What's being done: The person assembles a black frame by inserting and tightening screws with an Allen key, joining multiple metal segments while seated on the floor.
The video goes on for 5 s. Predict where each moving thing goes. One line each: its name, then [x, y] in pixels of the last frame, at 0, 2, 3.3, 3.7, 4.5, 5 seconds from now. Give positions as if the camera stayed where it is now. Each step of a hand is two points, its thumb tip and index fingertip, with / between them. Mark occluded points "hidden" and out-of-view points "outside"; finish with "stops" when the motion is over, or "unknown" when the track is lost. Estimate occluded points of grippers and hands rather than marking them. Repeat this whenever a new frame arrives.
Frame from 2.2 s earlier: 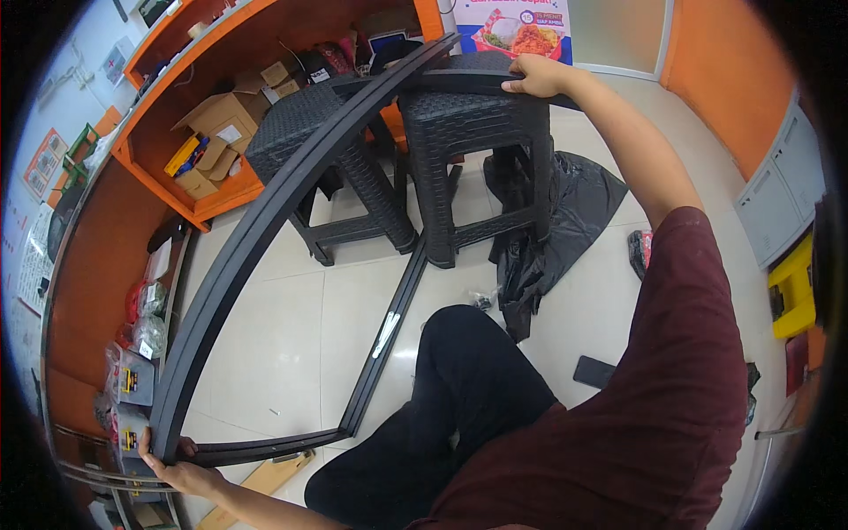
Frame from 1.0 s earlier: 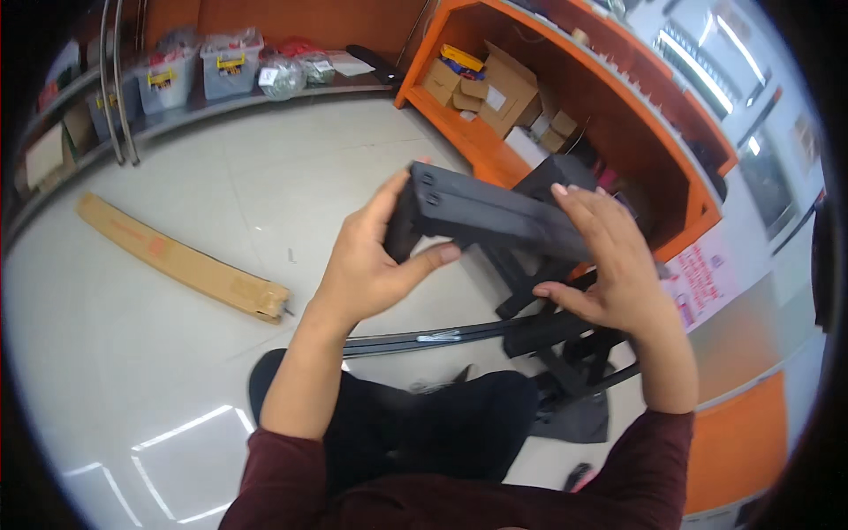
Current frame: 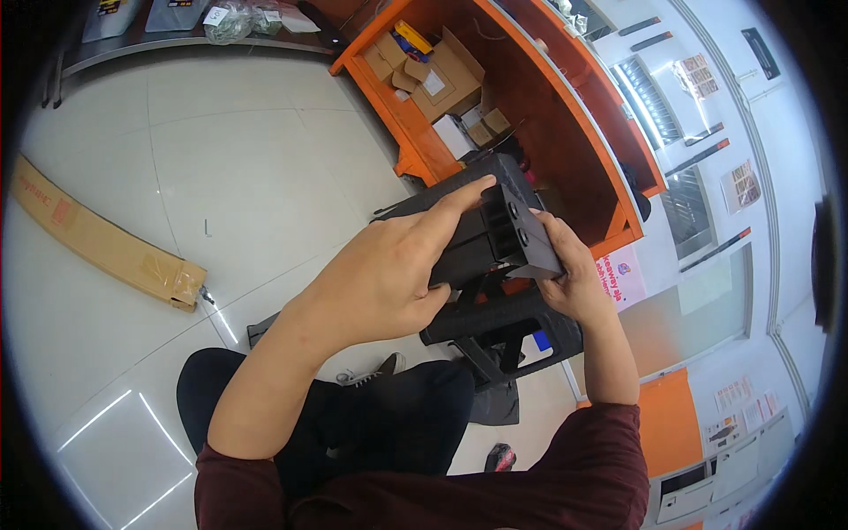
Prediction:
black metal frame: [510, 238] [525, 231] [518, 240] [522, 231] [529, 242] [528, 242]
left hand: [439, 284]/[476, 176] [465, 267]/[471, 170] [465, 272]/[475, 201] [517, 258]/[475, 147] [523, 269]/[484, 178] [530, 266]/[484, 175]
right hand: [540, 268]/[532, 208] [515, 343]/[519, 337] [528, 217]/[532, 205] [527, 211]/[525, 199] [531, 214]/[535, 203] [532, 211]/[532, 203]

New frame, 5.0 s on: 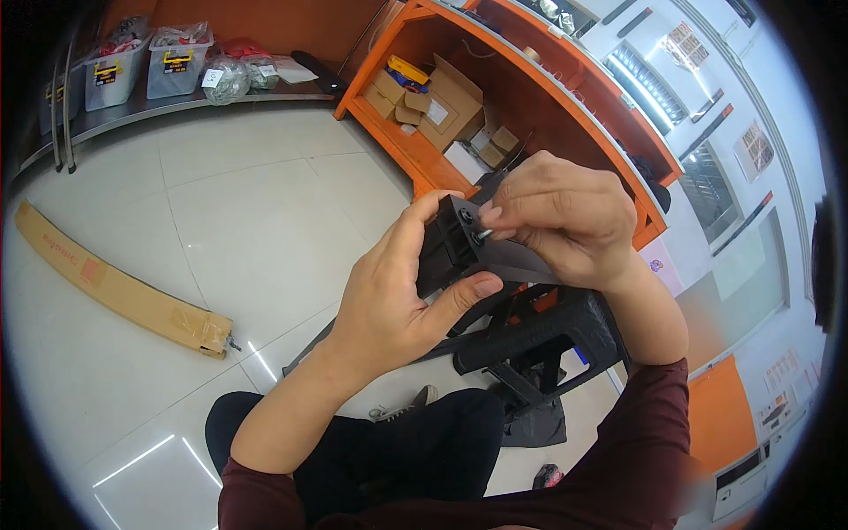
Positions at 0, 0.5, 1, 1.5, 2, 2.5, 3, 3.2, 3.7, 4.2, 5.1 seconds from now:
black metal frame: [504, 261] [510, 266] [514, 267] [486, 248] [449, 267] [524, 262] [518, 276] [516, 275] [513, 277] [480, 260] [490, 266]
silver Allen key: [486, 233] [488, 236] [490, 239] [520, 256] [500, 237] [479, 217] [488, 240] [492, 248] [504, 250] hidden hidden
left hand: [505, 286]/[451, 199] [503, 290]/[457, 201] [509, 287]/[459, 204] [496, 279]/[451, 195] [504, 292]/[458, 205] [501, 297]/[456, 203] [501, 297]/[452, 200] [500, 298]/[449, 201] [506, 307]/[456, 210] [503, 305]/[457, 210] [506, 298]/[457, 203]
right hand: [502, 227]/[494, 219] [510, 231]/[498, 227] [510, 240]/[500, 227] [530, 260]/[492, 215] [461, 240]/[497, 218] [508, 207]/[464, 168] [491, 250]/[497, 219] [502, 249]/[483, 214] [513, 260]/[505, 217] [507, 262]/[505, 218] [536, 257]/[517, 238]

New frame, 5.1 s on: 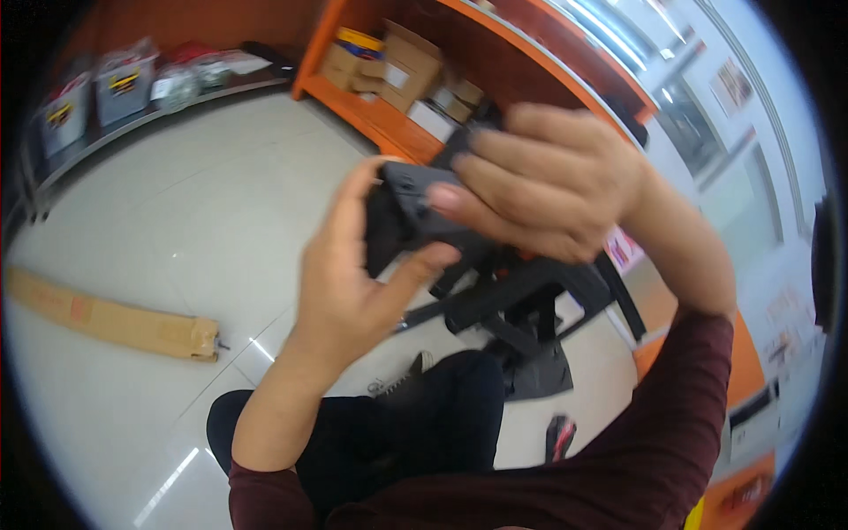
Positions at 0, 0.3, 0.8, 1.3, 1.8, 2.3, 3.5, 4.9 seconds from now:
black metal frame: [431, 221] [404, 225] [359, 259] [458, 223] [476, 227] [465, 232] [406, 212] [448, 208]
silver Allen key: hidden hidden [336, 207] [417, 187] [431, 190] [446, 203] hidden [504, 210]
left hand: [454, 254]/[385, 159] [444, 257]/[374, 165] [419, 255]/[373, 203] [456, 261]/[378, 160] [463, 271]/[387, 170] [464, 270]/[392, 176] [450, 252]/[374, 163] [398, 260]/[381, 200]
right hand: [482, 204]/[447, 185] [447, 200]/[446, 169] [414, 226]/[393, 192] [378, 176]/[398, 178] [446, 203]/[377, 154] [440, 203]/[434, 162] [434, 223]/[482, 228] [479, 235]/[490, 205]

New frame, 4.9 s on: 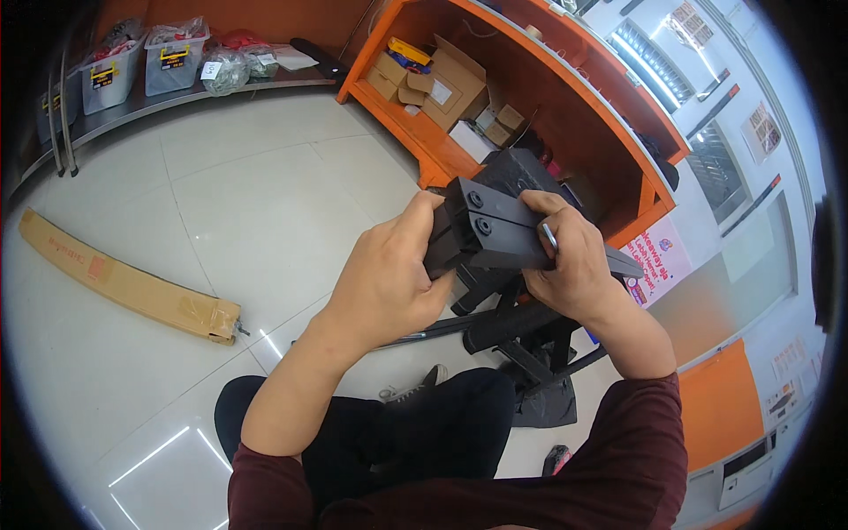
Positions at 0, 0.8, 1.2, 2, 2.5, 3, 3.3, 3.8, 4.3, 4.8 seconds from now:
black metal frame: [501, 228] [507, 235] [513, 239] [522, 256] [526, 263] [517, 256] [509, 249] [518, 251] [520, 261] [517, 258]
silver Allen key: [549, 237] [539, 204] [495, 197] hidden hidden hidden [529, 229] [510, 232] [492, 234] [438, 152]
left hand: [449, 269]/[443, 211] [509, 286]/[452, 224] [508, 289]/[451, 230] [511, 303]/[453, 237] [507, 305]/[453, 246] [508, 291]/[453, 235] [504, 285]/[447, 228] [504, 285]/[450, 229] [509, 289]/[453, 235] [504, 289]/[447, 224]
right hand: [521, 257]/[539, 231] [548, 210]/[541, 205] [511, 198]/[498, 180] [526, 219]/[508, 193] [519, 216]/[504, 199] [496, 207]/[523, 198] [491, 204]/[504, 191] [522, 199]/[491, 178] [499, 231]/[507, 198] [425, 178]/[511, 197]

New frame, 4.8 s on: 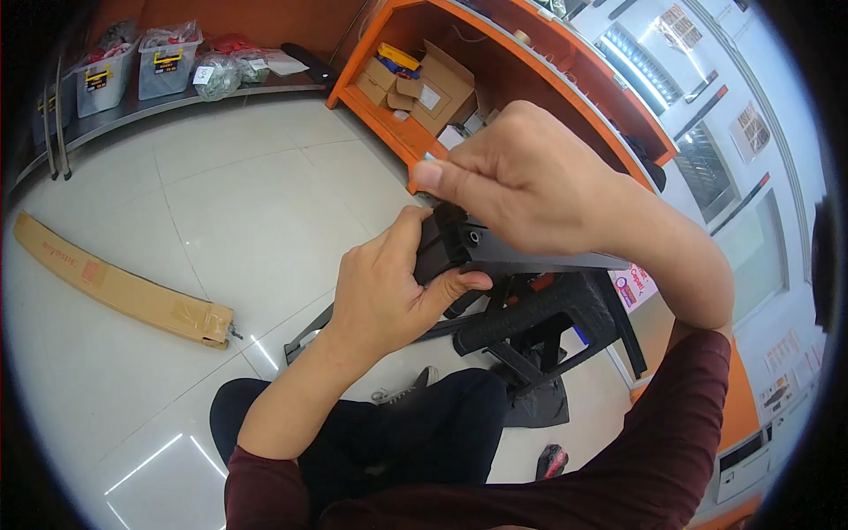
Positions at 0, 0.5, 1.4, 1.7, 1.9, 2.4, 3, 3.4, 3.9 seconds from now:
black metal frame: [504, 258] [513, 251] [509, 243] [498, 249] [472, 242] [409, 224] [433, 233] [430, 223] [465, 204]
silver Allen key: [429, 159] [452, 185] [464, 193] [459, 199] hidden hidden hidden hidden [547, 180]
left hand: [492, 287]/[436, 227] [490, 288]/[434, 235] [486, 286]/[431, 230] [482, 288]/[423, 227] [480, 274]/[425, 218] [447, 256]/[409, 220] [459, 259]/[404, 224] [455, 247]/[402, 216] [433, 276]/[380, 192]
right hand: [417, 183]/[498, 201] [465, 202]/[438, 146] [464, 188]/[443, 149] [468, 208]/[493, 183] [480, 199]/[505, 193] [442, 232]/[448, 208] [430, 208]/[426, 199] [425, 193]/[414, 191] [536, 220]/[547, 191]

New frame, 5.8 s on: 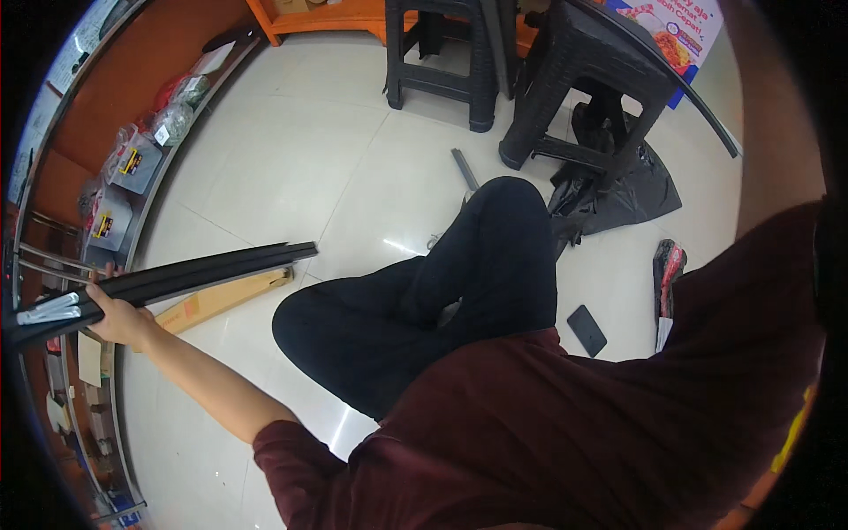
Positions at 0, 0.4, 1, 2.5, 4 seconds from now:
black metal frame: [159, 282] [146, 223] hidden [149, 246] [198, 255]
short black metal bar: [468, 174] [468, 174] [468, 174] [468, 174] [471, 146]
left hand: [93, 284]/[90, 281] [114, 206]/[107, 213] [133, 168]/[136, 173] [178, 263]/[206, 242] [180, 274]/[216, 241]

